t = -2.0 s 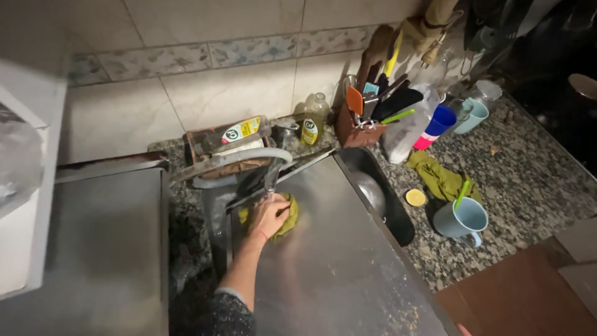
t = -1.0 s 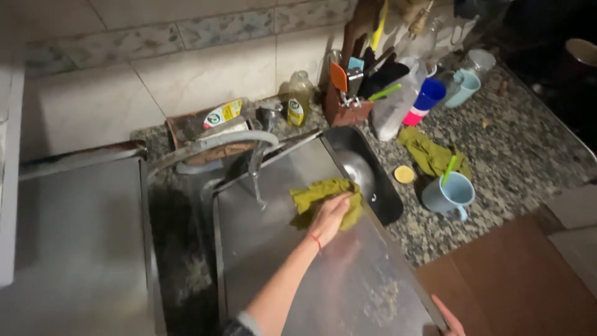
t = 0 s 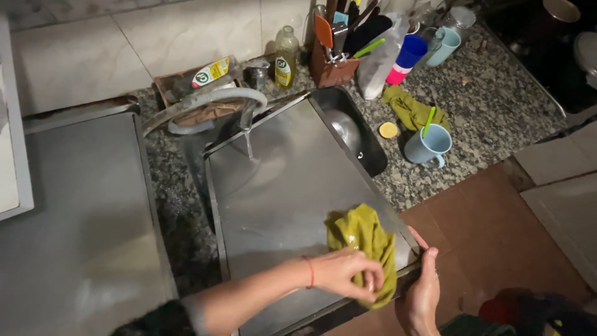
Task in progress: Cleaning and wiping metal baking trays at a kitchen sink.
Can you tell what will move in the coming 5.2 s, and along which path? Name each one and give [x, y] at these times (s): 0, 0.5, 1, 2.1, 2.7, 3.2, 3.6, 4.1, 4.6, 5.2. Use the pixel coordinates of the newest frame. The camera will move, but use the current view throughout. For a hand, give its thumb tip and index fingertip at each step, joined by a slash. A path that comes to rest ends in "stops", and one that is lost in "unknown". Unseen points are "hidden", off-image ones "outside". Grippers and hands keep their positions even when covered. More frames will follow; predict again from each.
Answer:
olive green cloth: [364, 250] [291, 296] [268, 264] [256, 241] [304, 215] [237, 212] [254, 190] [292, 259] [257, 228] [232, 158]
left hand: [372, 298]/[374, 287] outside [241, 276]/[241, 272] [275, 256]/[273, 262] [341, 224]/[337, 195] [258, 194]/[242, 183] [280, 196]/[284, 190] [268, 296]/[283, 306] [230, 239]/[232, 238] [230, 186]/[231, 176]
right hand: [435, 249]/[409, 229] [437, 246]/[410, 228] [441, 246]/[416, 230] [434, 241]/[415, 223] [431, 247]/[416, 227] [430, 249]/[414, 229] [427, 246]/[415, 227] [426, 246]/[413, 225] [429, 244]/[415, 223] [435, 252]/[424, 234]

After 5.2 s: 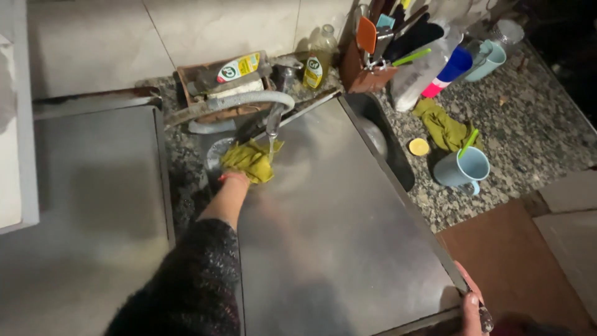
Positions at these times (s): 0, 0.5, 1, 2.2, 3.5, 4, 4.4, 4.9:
olive green cloth: [250, 161] [276, 187] [362, 264] [305, 182] [269, 173] [290, 225] [328, 228] [274, 165]
metal baking tray: [336, 226] [330, 230] [326, 227] [322, 227] [323, 225] [321, 217] [318, 209] [314, 194]
left hand: [245, 189]/[247, 179] [302, 198]/[295, 191] [386, 279]/[397, 269] [368, 225]/[353, 166] [301, 167]/[293, 155] [315, 217]/[304, 220] [348, 200]/[345, 199] [279, 148]/[275, 147]
right hand: [470, 291]/[455, 267] [466, 291]/[452, 265] [461, 288]/[448, 262] [449, 289]/[443, 265] [444, 284]/[439, 265] unknown

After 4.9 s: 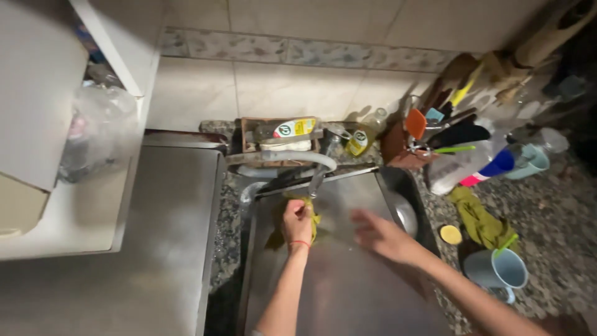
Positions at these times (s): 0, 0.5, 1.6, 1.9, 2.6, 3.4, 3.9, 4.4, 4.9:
olive green cloth: [300, 222] [301, 190] [330, 246] [332, 241] [341, 231] [346, 230] [348, 223] [348, 233] [344, 229]
left hand: [309, 206]/[305, 205] [290, 191]/[304, 201] [341, 250]/[338, 250] [337, 250]/[331, 246] [334, 230]/[334, 223] [349, 244]/[344, 239] [336, 225]/[337, 219] [340, 247]/[339, 209] [360, 232]/[336, 210]
right hand: [360, 242]/[354, 214] [304, 199]/[302, 189] [354, 255]/[317, 218] [340, 243]/[337, 227] [343, 247]/[346, 245] [345, 238]/[351, 223] [347, 230]/[343, 224] [360, 182]/[346, 155] [348, 199]/[343, 183]

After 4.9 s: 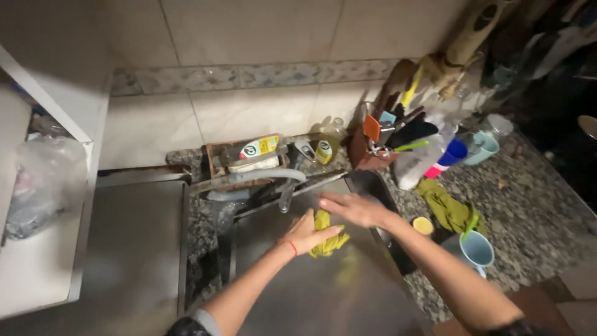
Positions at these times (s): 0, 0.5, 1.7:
olive green cloth: [326, 235] [355, 266] [362, 322]
left hand: [339, 235]/[316, 218] [361, 263]/[363, 242] [361, 307]/[369, 309]
right hand: [323, 206]/[317, 192] [380, 260]/[388, 255] [465, 319]/[442, 298]

